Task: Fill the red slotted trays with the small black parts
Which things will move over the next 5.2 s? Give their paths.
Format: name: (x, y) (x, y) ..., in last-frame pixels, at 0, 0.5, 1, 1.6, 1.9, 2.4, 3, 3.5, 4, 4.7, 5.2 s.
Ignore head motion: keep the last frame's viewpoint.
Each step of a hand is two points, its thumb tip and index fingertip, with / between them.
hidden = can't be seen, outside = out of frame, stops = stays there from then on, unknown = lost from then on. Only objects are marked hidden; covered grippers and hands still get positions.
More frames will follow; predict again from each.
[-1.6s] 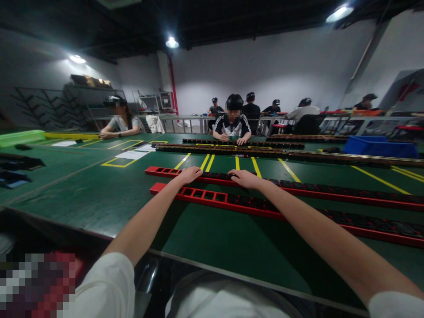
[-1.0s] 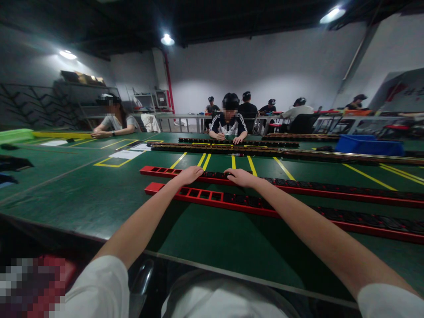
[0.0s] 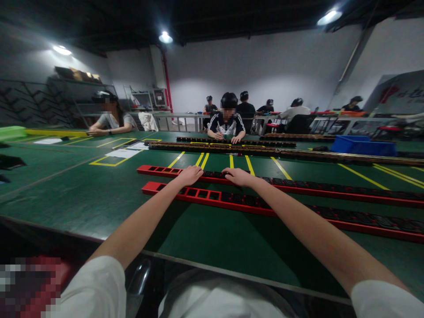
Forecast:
left hand: (203, 171)/(201, 175) (202, 171)/(201, 174) (205, 172)/(206, 173) (205, 174)/(207, 173) (204, 175)/(208, 175) (204, 175)/(209, 174) (206, 175)/(211, 172) (207, 176)/(213, 174) (208, 177)/(215, 174) (209, 179)/(214, 174) (214, 182)/(216, 173)
right hand: (225, 176)/(221, 174) (225, 176)/(222, 174) (225, 176)/(221, 174) (225, 176)/(221, 173) (225, 176)/(221, 174) (225, 176)/(221, 174) (225, 176)/(221, 174) (225, 176)/(221, 174) (225, 176)/(221, 174) (225, 176)/(221, 175) (234, 184)/(227, 175)

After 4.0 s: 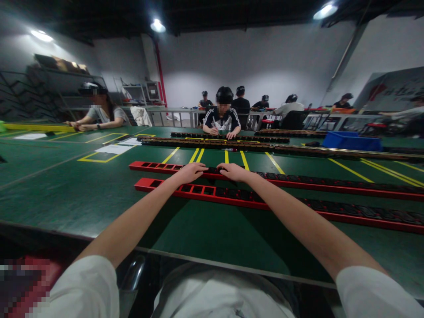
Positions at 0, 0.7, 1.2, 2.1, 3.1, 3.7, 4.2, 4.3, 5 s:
left hand: (203, 172)/(210, 169) (203, 174)/(209, 169) (209, 177)/(211, 168) (211, 178)/(216, 170) stops
right hand: (220, 171)/(216, 169) (220, 171)/(216, 170) (229, 179)/(221, 170) (229, 181)/(221, 171) (224, 184)/(221, 179) stops

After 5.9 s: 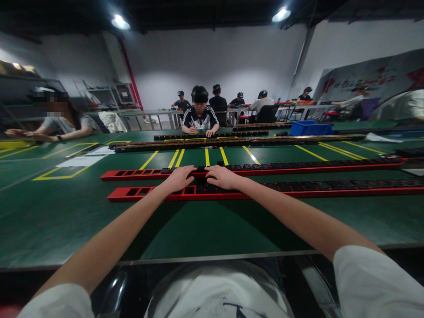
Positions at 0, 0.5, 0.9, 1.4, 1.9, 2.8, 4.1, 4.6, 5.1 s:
left hand: (193, 177)/(196, 168) (193, 177)/(197, 169) (194, 177)/(197, 169) (193, 178)/(197, 169) (197, 180)/(197, 169) (201, 186)/(204, 173) (198, 190)/(197, 187) (200, 188)/(198, 188) (202, 192)/(197, 185)

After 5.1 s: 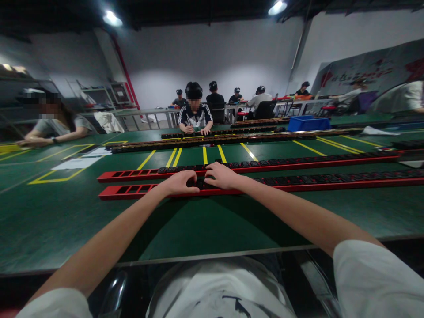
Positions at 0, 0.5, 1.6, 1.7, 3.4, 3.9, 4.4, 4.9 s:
left hand: (199, 191)/(195, 184) (200, 186)/(194, 184) (196, 183)/(194, 183) (196, 183)/(196, 183) (207, 183)/(201, 186) stops

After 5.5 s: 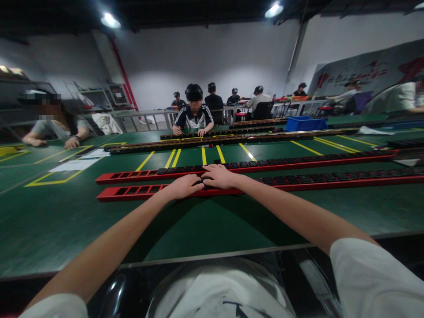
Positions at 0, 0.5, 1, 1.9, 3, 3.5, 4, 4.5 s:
left hand: (205, 185)/(203, 186) (197, 174)/(202, 171) (198, 177)/(201, 176) (198, 179)/(200, 179) stops

